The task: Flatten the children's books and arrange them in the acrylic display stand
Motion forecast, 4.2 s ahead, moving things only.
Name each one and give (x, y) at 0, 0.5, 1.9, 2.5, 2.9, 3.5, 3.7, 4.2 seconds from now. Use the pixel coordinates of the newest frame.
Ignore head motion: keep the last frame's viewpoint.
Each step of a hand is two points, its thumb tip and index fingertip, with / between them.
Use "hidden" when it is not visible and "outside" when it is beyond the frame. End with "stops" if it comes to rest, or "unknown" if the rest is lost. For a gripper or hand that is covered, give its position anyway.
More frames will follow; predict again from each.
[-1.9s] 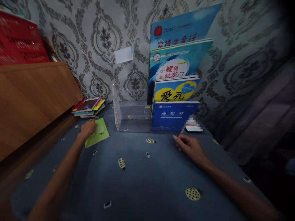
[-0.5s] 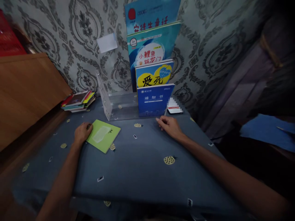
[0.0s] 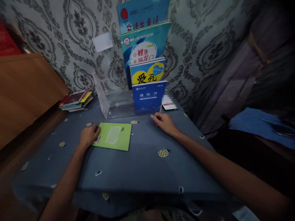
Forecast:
green children's book with a girl on the cover: (112, 136) (128, 140) (134, 143) stops
left hand: (99, 128)/(98, 129) (111, 132)/(111, 135) (126, 135)/(128, 129) stops
right hand: (150, 115)/(155, 122) (149, 119)/(153, 124) (146, 126)/(147, 127) stops

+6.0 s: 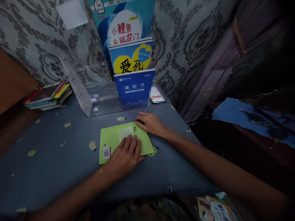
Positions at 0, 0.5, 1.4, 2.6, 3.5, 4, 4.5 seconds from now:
green children's book with a girl on the cover: (125, 142) (125, 140) (125, 141) (130, 142) (138, 141) (137, 136) (140, 138)
left hand: (143, 157)/(142, 142) (139, 150)/(139, 143) (140, 154)/(140, 145) (141, 164)/(142, 149) (140, 175)/(145, 149) (146, 168)/(148, 143) (127, 126)/(130, 120)
right hand: (136, 121)/(135, 122) (136, 121)/(136, 122) (134, 129)/(133, 124) (146, 143)/(144, 132) (151, 153)/(147, 141) (150, 142)/(145, 132) (133, 128)/(130, 119)

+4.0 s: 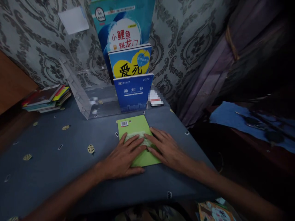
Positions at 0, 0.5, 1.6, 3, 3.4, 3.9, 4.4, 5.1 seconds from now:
green children's book with a girl on the cover: (136, 139) (139, 142) (138, 141) (147, 133) (139, 118) (135, 128) (137, 137) (138, 140)
left hand: (145, 172)/(147, 146) (126, 129)/(129, 123) (129, 161)/(133, 137) (130, 129)/(132, 130) (112, 101)/(115, 118) (113, 107)/(110, 104) (120, 121)/(120, 117) (117, 124)/(121, 121)
right hand: (149, 145)/(144, 135) (132, 131)/(129, 122) (141, 127)/(138, 118) (158, 123)/(144, 131) (149, 125)/(143, 122) (148, 120)/(152, 128) (143, 129)/(150, 134) (123, 132)/(120, 129)

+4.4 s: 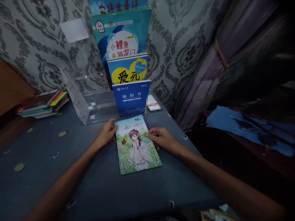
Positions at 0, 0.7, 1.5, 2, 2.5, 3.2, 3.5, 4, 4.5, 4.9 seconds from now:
green children's book with a girl on the cover: (136, 143) (137, 146) (136, 146) (135, 145) (135, 143) (121, 141) (122, 141) (120, 145) (124, 144) (128, 140)
left hand: (119, 126)/(118, 123) (116, 130)/(119, 127) (121, 130)/(122, 127) (146, 143)/(150, 138) (158, 171)/(158, 166) (141, 141)/(138, 138) (139, 139)/(137, 138) (132, 137)/(130, 136) (117, 131)/(116, 130) (116, 129)/(117, 127)
right hand: (142, 134)/(149, 139) (121, 138)/(118, 134) (141, 122)/(135, 121) (142, 120)/(136, 119) (142, 122)/(136, 120) (147, 124)/(141, 123) (147, 124)/(142, 122) (142, 131)/(138, 131) (141, 128)/(137, 123) (139, 122)/(135, 118)

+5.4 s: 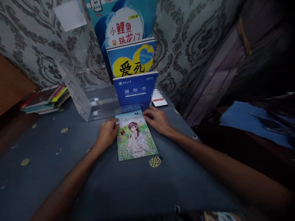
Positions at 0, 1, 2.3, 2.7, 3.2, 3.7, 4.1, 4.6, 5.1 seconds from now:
green children's book with a girl on the cover: (135, 134) (134, 134) (133, 134) (134, 133) (134, 133) (133, 135) (134, 136) (138, 127) (132, 76)
left hand: (117, 124)/(119, 119) (140, 149)/(138, 139) (121, 131)/(119, 123) (121, 130)/(120, 123) (119, 129)/(115, 118) (119, 131)/(118, 124) (119, 131)/(119, 123) (123, 122)/(121, 113) (113, 81)/(110, 68)
right hand: (144, 116)/(141, 116) (148, 160)/(141, 141) (141, 138)/(138, 127) (135, 124)/(134, 115) (136, 125)/(135, 117) (140, 125)/(140, 113) (141, 125)/(143, 124) (148, 115)/(149, 114) (152, 68)/(151, 70)

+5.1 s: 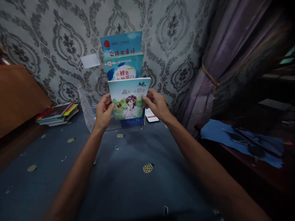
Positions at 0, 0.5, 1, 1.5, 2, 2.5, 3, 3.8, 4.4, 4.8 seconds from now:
green children's book with a girl on the cover: (129, 100) (129, 102) (130, 110) stops
left hand: (117, 103)/(116, 95) (118, 106)/(117, 100) (117, 112)/(119, 106) (118, 114)/(119, 113) (118, 115)/(118, 112) (119, 116)/(120, 116) (119, 115)/(120, 115) (119, 115)/(120, 114) (119, 115)/(118, 107) (119, 115)/(118, 105)
right hand: (140, 97)/(141, 97) (140, 99)/(140, 99) (139, 106)/(138, 104) (142, 110)/(140, 109) (142, 108)/(143, 104) (142, 107)/(142, 108) (143, 107)/(142, 107) (143, 107)/(141, 106) stops

